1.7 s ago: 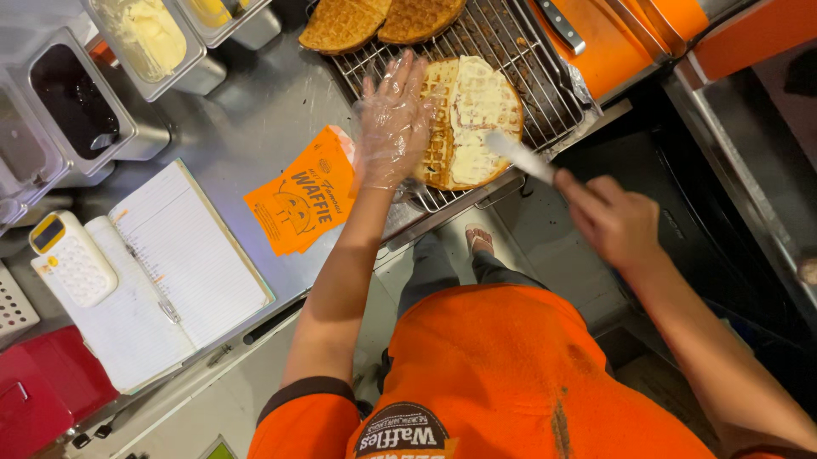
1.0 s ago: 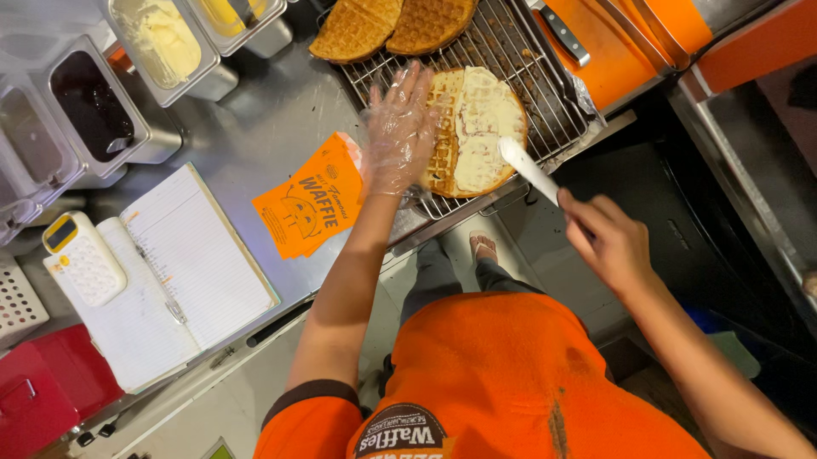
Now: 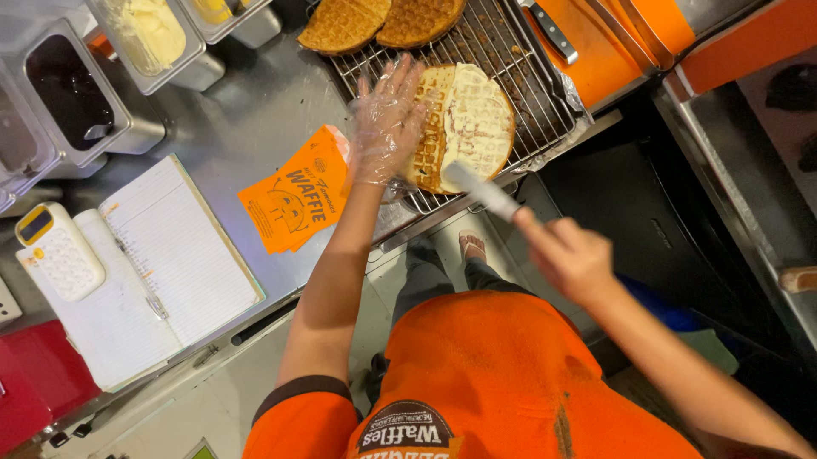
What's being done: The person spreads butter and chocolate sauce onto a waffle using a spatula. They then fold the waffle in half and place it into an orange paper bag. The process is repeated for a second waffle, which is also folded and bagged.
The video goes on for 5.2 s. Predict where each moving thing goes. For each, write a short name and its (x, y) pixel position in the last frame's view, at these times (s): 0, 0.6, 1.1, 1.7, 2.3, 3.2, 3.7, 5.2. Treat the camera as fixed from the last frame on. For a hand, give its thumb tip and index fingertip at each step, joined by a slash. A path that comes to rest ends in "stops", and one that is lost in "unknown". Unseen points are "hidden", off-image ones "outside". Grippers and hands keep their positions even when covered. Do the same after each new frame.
round waffle: (453, 129) (453, 129) (453, 129) (453, 129) (453, 129) (453, 129) (453, 118) (383, 89)
metal butter spatula: (488, 194) (528, 177) (558, 153) (372, 92) (149, 18) (158, 43) (163, 56) (163, 56)
slotted metal tongs: (632, 32) (632, 32) (632, 32) (632, 32) (632, 32) (632, 32) outside (573, 50)
left hand: (423, 106)/(418, 65) (420, 105)/(416, 64) (423, 102)/(418, 63) (401, 114)/(384, 76) (343, 128)/(329, 94) (367, 116)/(340, 82) (414, 109)/(380, 96) (321, 92)/(354, 55)
right hand: (540, 241)/(525, 211) (567, 223)/(558, 196) (594, 193)/(589, 171) (186, 8)/(199, 4) outside (90, 31)/outside (596, 28)/outside (588, 108)/(596, 78)

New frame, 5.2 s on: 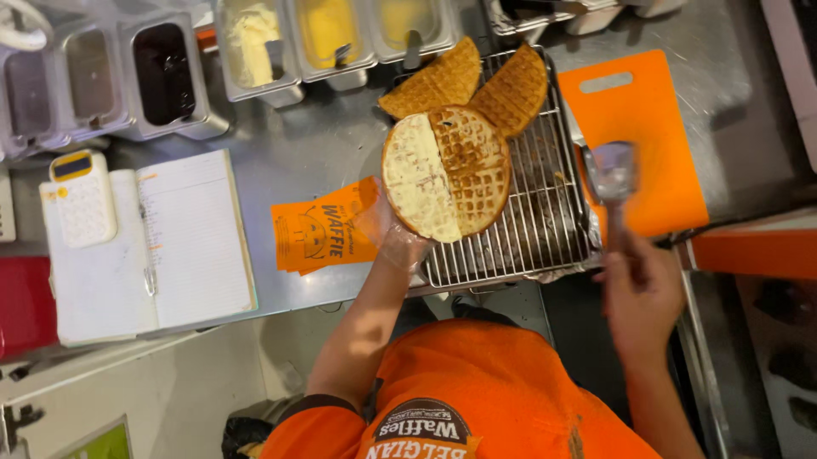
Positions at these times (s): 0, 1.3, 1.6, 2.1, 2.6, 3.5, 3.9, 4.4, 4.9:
round waffle: (446, 173) (216, 242) (211, 240) (205, 221) (186, 203) (188, 219) (186, 210) (189, 206) (249, 200)
metal sauce spatula: hidden hidden (184, 103) (196, 87) (135, 133) (189, 107) (201, 82) (143, 141) (311, 186)
left hand: (396, 160)/(435, 143) (158, 254)/(186, 224) (158, 251)/(185, 222) (145, 241)/(174, 209) (119, 223)/(147, 186) (129, 241)/(158, 205) (121, 233)/(156, 196) (127, 227)/(161, 194) (177, 205)/(213, 177)
right hand: (611, 261)/(625, 240) (177, 65)/(184, 68) (187, 82)/(202, 81) (210, 60)/(213, 71) (180, 115)/(143, 114) (194, 83)/(199, 86) (215, 50)/(215, 55) (202, 126)/(167, 126) (365, 202)/(357, 192)

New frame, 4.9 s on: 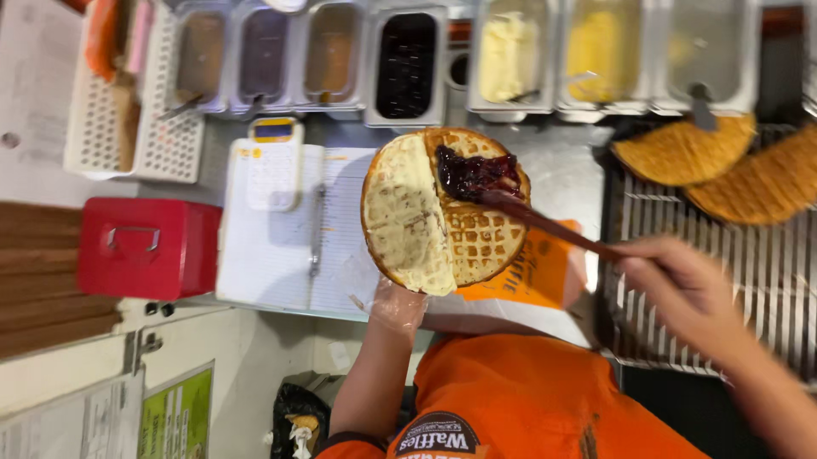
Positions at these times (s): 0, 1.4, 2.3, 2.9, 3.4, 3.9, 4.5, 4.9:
round waffle: (446, 210) (716, 296) stops
metal sauce spatula: (551, 227) (763, 322) (774, 318) (772, 312) (733, 324) (757, 334) (758, 344) (749, 334)
left hand: (382, 203)/(421, 180) (687, 353)/(703, 341) (689, 360)/(714, 350) (687, 361)/(710, 352) (656, 356)/(697, 356) stops
right hand: (627, 267)/(614, 251) (771, 375)/(787, 361) (781, 377)/(789, 359) (782, 373)/(792, 355) (760, 383)/(762, 361) (775, 395)/(785, 377) (775, 410)/(781, 392) (769, 399)/(776, 378)

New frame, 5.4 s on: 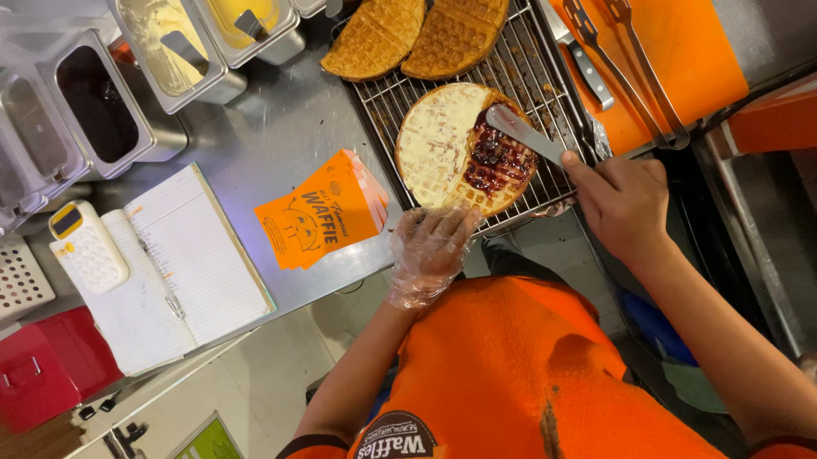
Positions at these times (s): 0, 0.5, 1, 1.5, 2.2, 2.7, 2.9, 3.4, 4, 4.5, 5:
metal sauce spatula: (530, 136) (531, 137) (512, 164) (504, 204) (544, 211) (516, 228) (504, 233) (533, 240) (528, 216) (529, 198) (558, 205)
left hand: (460, 228)/(476, 210) (462, 226)/(475, 207) (466, 216)/(457, 197) (473, 213)/(440, 190) (474, 220)/(432, 193) (409, 239)/(382, 208) (397, 243)/(374, 209) (388, 233)/(375, 205) (398, 227)/(395, 195) (396, 217)/(394, 188) (396, 213)/(396, 185)
right hand: (575, 177)/(562, 157) (572, 183)/(564, 161) (561, 200)/(551, 177) (552, 240)/(536, 217) (600, 253)/(576, 225) (577, 271)/(551, 241) (562, 255)/(549, 245) (579, 259)/(572, 258) (580, 230)/(574, 234) (581, 213)/(575, 226) (605, 217)/(597, 236)

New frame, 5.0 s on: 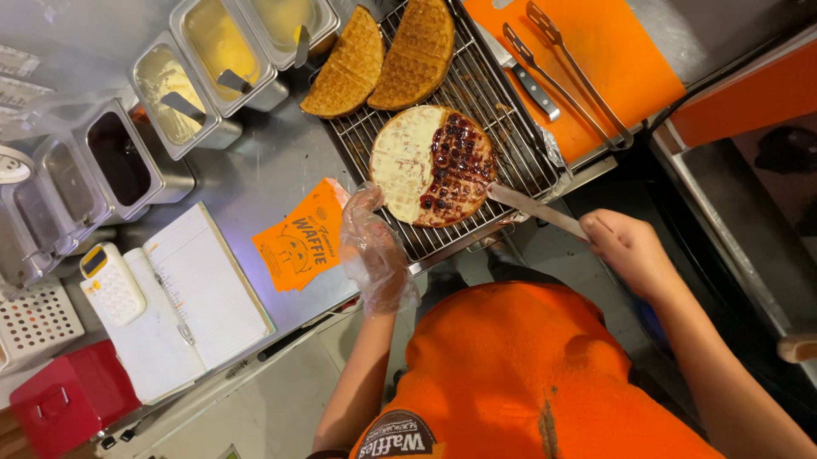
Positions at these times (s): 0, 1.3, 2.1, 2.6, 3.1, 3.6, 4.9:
round waffle: (431, 166) (431, 166) (431, 166) (431, 166) (440, 163) (465, 162) (486, 164)
metal sauce spatula: (540, 212) (511, 168) (489, 217) (531, 231) (532, 223) (554, 219) hidden
left hand: (377, 220)/(379, 197) (374, 223)/(372, 197) (368, 227)/(370, 200) (370, 219)/(369, 197) (379, 145)/(376, 154) (456, 168)/(463, 147) (179, 338)/(201, 315)
right hand: (584, 220)/(579, 239) (543, 213)/(542, 192) (539, 260)/(530, 240) (564, 263)/(560, 246) (569, 260)/(567, 244) (589, 258)/(588, 243) (109, 167)/(119, 163)

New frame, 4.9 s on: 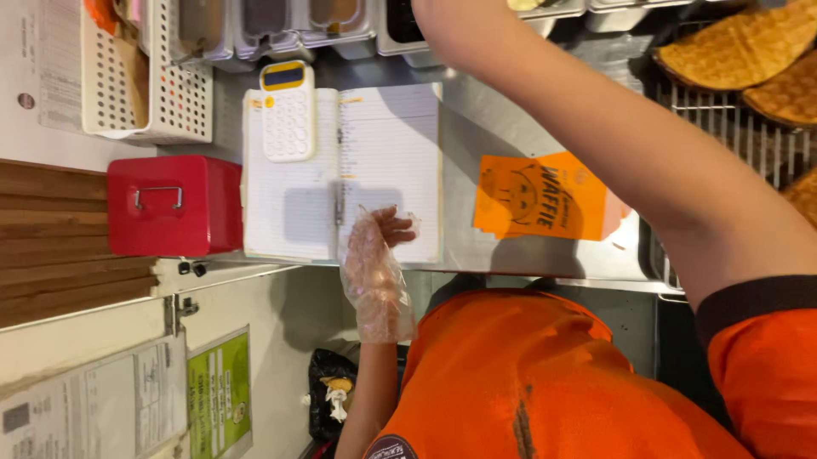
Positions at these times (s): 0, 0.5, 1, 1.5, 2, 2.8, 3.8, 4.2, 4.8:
slotted metal tongs: outside outside outside outside outside outside outside (787, 305) (735, 354)
orange paper waffle bag: (546, 196) (546, 196) (546, 196) (546, 196) (546, 196) (546, 196) (594, 209) (633, 238) (681, 306)
stack of orange paper bags: (546, 200) (546, 200) (546, 200) (546, 200) (546, 200) (546, 200) (598, 218) (632, 243) (613, 202)
left hand: (373, 224)/(393, 212) (366, 166)/(390, 165) (420, 160)/(495, 182) (635, 280)/(669, 312) (719, 377)/(693, 343) (652, 341)/(651, 338) (592, 174)/(608, 157) (625, 212)/(645, 196) (689, 301)/(735, 245)
right hand: (422, 8)/(428, 11) (421, 29)/(412, 15) (509, 211)/(509, 201) (776, 394)/(771, 397) (702, 346)/(704, 336) (698, 315)/(690, 304) outside (781, 344)/(788, 323) (676, 345)/(668, 326)

